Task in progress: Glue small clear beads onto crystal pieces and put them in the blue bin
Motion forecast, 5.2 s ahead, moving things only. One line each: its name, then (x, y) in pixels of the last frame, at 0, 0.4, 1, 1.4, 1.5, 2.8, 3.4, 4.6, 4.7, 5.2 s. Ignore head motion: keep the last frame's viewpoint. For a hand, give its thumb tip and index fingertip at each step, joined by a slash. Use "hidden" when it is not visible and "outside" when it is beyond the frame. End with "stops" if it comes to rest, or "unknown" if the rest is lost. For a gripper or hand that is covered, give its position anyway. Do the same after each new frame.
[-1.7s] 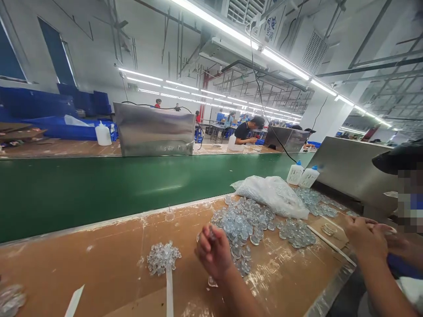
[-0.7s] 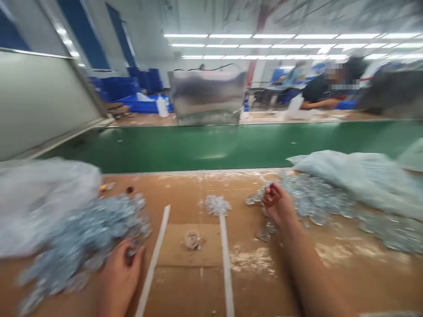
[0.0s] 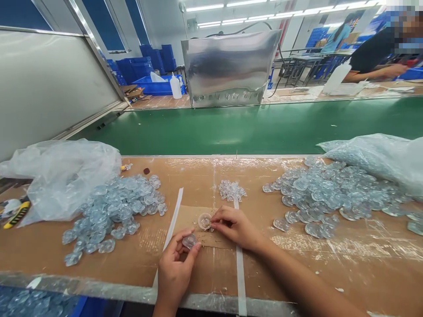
clear round crystal piece: (189, 241) (200, 246) (200, 242) (201, 242) (202, 242) (205, 243) (205, 243) (206, 244) stops
thin wooden glue stick: hidden (213, 218) (216, 215) (211, 230) (211, 229) (213, 227) (215, 227) hidden hidden hidden
left hand: (195, 240)/(190, 231) (202, 249)/(200, 235) (204, 243)/(201, 232) (204, 242)/(205, 230) (203, 242)/(205, 231) (208, 245)/(206, 232) (208, 245)/(207, 233) (209, 247)/(208, 235) (210, 247)/(209, 235) (210, 249)/(211, 238)
right hand: (212, 224)/(208, 223) (215, 219)/(210, 220) (220, 213)/(219, 216) (215, 224)/(214, 229) (214, 225)/(214, 230) (216, 223)/(215, 228) (218, 224)/(217, 229) (249, 194)/(247, 196) (251, 195)/(249, 198) (232, 205)/(228, 204)

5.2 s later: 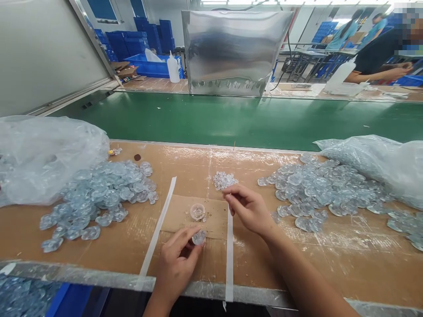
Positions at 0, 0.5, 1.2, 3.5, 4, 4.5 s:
clear round crystal piece: (91, 232) (91, 232) (91, 232) (91, 232) (92, 242) (153, 236)
left hand: (200, 240)/(202, 229) (199, 244)/(202, 234) (199, 245)/(202, 234) (126, 248)/(129, 243) (102, 236)/(98, 234) (161, 236)/(155, 233)
right hand: (226, 197)/(222, 196) (197, 243)/(196, 241) (196, 240)/(200, 238) (280, 169)/(274, 175) (209, 214)/(205, 210) (206, 213)/(204, 217)

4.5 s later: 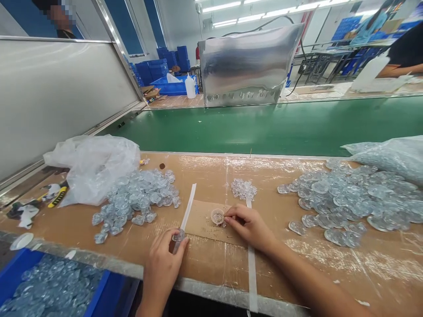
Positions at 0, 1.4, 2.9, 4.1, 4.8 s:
clear round crystal piece: (178, 236) (214, 239) stops
thin wooden glue stick: (223, 217) (225, 227) (226, 226) (232, 212) hidden
left hand: (185, 236)/(180, 233) (216, 239)/(218, 230) stops
right hand: (226, 217)/(224, 220) (230, 222)/(231, 228) (230, 222)/(231, 229) (236, 212)/(235, 217) (259, 197)/(254, 198)

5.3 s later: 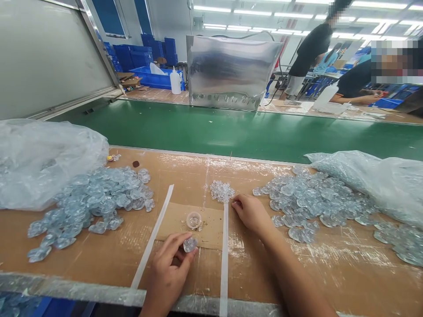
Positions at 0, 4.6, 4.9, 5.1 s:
clear round crystal piece: (38, 254) (38, 254) (32, 263) (35, 264)
left hand: (193, 247)/(192, 235) (165, 257)/(172, 257) (46, 257)/(31, 252) (48, 257)/(40, 253)

